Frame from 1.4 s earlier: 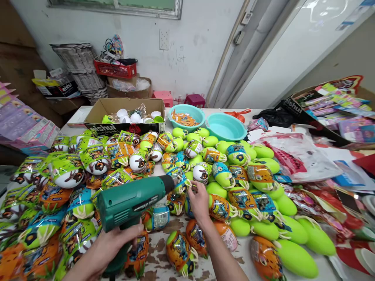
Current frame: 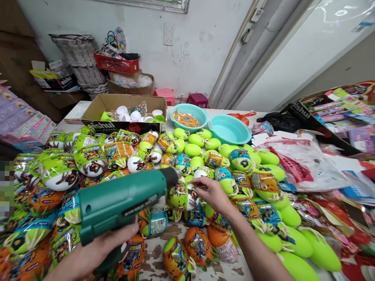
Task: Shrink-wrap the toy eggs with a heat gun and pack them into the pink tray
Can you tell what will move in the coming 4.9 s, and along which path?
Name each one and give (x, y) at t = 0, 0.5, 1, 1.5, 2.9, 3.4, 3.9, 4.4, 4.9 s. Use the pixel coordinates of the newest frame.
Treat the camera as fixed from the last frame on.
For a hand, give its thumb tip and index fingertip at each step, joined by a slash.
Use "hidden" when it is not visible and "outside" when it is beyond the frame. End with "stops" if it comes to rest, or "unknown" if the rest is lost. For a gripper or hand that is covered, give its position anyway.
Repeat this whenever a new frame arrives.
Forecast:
green heat gun: hidden (125, 196) (125, 195) (136, 189) (121, 236) (125, 235) (123, 210) (127, 172) (142, 143)
white egg with green sleeve: (183, 195) (201, 149) (205, 143) stops
green egg with blue sleeve: (183, 163) (183, 163) (182, 164) (186, 160) (200, 204) (200, 205) (190, 198) (189, 164) (183, 165)
right hand: (198, 187)/(193, 182) (201, 157)/(201, 152) (188, 166)/(189, 163) (201, 163)/(197, 158) (210, 217)/(214, 211) (212, 210)/(214, 206) (202, 196)/(202, 191) (200, 163)/(200, 161) (182, 149)/(180, 144)

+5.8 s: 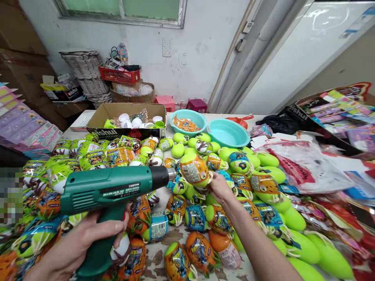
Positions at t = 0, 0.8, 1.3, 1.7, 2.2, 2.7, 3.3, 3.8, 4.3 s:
green heat gun: (108, 190) (108, 213) (106, 192) (89, 200) (88, 210) (154, 224) (128, 229) (125, 222) (104, 214)
green egg with orange sleeve: (195, 169) (180, 205) (185, 153) stops
small green egg with orange sleeve: (169, 164) (169, 164) (169, 164) (168, 162) (183, 171) (193, 200) (181, 197) (182, 208) (184, 220)
left hand: (127, 218)/(130, 213) (124, 246)/(119, 256) (126, 211)/(123, 210) (116, 211)/(114, 208) (114, 224)/(113, 223) (160, 246)/(157, 236) (139, 253)/(139, 245) (131, 249)/(130, 253) (112, 260)/(114, 256)
right hand: (199, 177)/(200, 173) (191, 207)/(192, 201) (203, 156)/(207, 150) (161, 168)/(172, 159) (179, 181)/(183, 163) (208, 218)/(210, 205) (190, 218)/(186, 208) (197, 216)/(187, 210) (200, 214)/(202, 214)

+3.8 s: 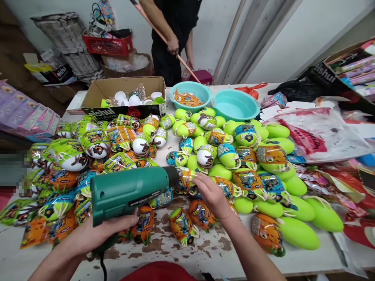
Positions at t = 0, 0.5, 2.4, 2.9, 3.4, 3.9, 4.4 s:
green heat gun: (129, 192) (106, 186) outside outside outside outside (79, 238)
small green egg with orange sleeve: (185, 180) (186, 190) hidden hidden (178, 181) stops
white egg with green sleeve: hidden hidden (137, 181) (161, 208) (165, 223) (182, 187) (186, 175)
left hand: (136, 213)/(136, 216) (118, 221)/(121, 218) outside outside unknown
right hand: (199, 185)/(189, 181) (202, 184)/(204, 183) (144, 190)/(147, 182) (160, 218)/(162, 208) (175, 234)/(173, 220) (192, 199)/(194, 190) (150, 196)/(151, 183)

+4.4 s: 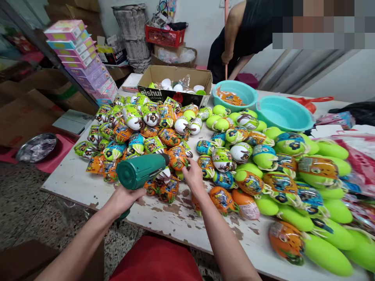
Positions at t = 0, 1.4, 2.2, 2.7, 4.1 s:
green heat gun: (141, 170) (137, 176) (143, 156) (112, 189) (127, 201)
orange egg with printed sleeve: (178, 158) (201, 177) (228, 167) (260, 142) (256, 133)
white egg with green sleeve: hidden hidden (161, 170) (161, 170) (183, 171)
left hand: (147, 188)/(143, 191) (145, 199)/(143, 204) (157, 180)/(151, 183) (125, 208)/(117, 218) (131, 223)/(133, 219)
right hand: (184, 167)/(186, 158) (200, 189)/(203, 183) (242, 175)/(242, 169) (242, 165)/(260, 159) (187, 181)/(189, 178)

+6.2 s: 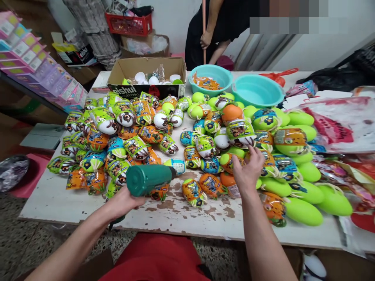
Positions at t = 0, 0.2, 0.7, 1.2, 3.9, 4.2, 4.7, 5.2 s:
green heat gun: (148, 179) (128, 179) (103, 182) (132, 190) (108, 216) (106, 228) (101, 231) (99, 231)
small green egg with blue sleeve: (175, 166) (175, 166) (170, 165) (182, 164) hidden hidden hidden hidden
orange egg with printed sleeve: (159, 191) (159, 191) (159, 191) (159, 191) (160, 188) (167, 181) (167, 179) (166, 189)
left hand: (146, 198)/(145, 197) (135, 197)/(130, 201) (118, 196)/(117, 199) (135, 207)/(133, 211) (115, 235)/(113, 236) (109, 251)/(113, 243) (109, 252)/(114, 243) (104, 254)/(109, 250)

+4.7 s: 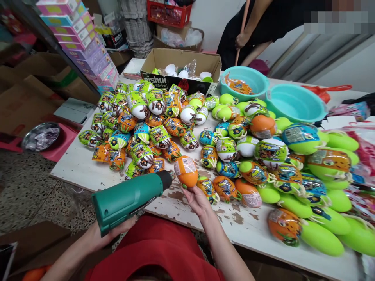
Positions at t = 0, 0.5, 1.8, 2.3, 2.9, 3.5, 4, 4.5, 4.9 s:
green heat gun: (128, 200) (130, 198) (92, 184) (103, 201) (100, 187) (114, 191) (124, 190) (120, 190) (117, 183)
orange egg with printed sleeve: (186, 171) (187, 179) (190, 166) stops
white egg with green sleeve: (142, 156) (142, 156) (144, 156) (159, 157) (179, 169) (202, 171) (215, 171) stops
orange egg with printed sleeve: (156, 165) (156, 165) (156, 165) (156, 165) (156, 165) (156, 165) (156, 165) (159, 170) (167, 180)
left hand: (135, 218)/(137, 213) (135, 218)/(137, 217) (101, 197)/(95, 207) (107, 216)/(107, 219) (113, 204)/(116, 205) (130, 209)/(127, 218) (130, 206)/(124, 214) (122, 206)/(123, 204) (119, 204)/(119, 207)
right hand: (187, 183)/(189, 182) (200, 181)/(197, 177) (151, 161)/(149, 154) (160, 165)/(164, 164) (181, 175)/(181, 170) (213, 182)/(215, 176) (216, 186)/(229, 178) (166, 180)/(168, 175) (183, 180)/(180, 175)

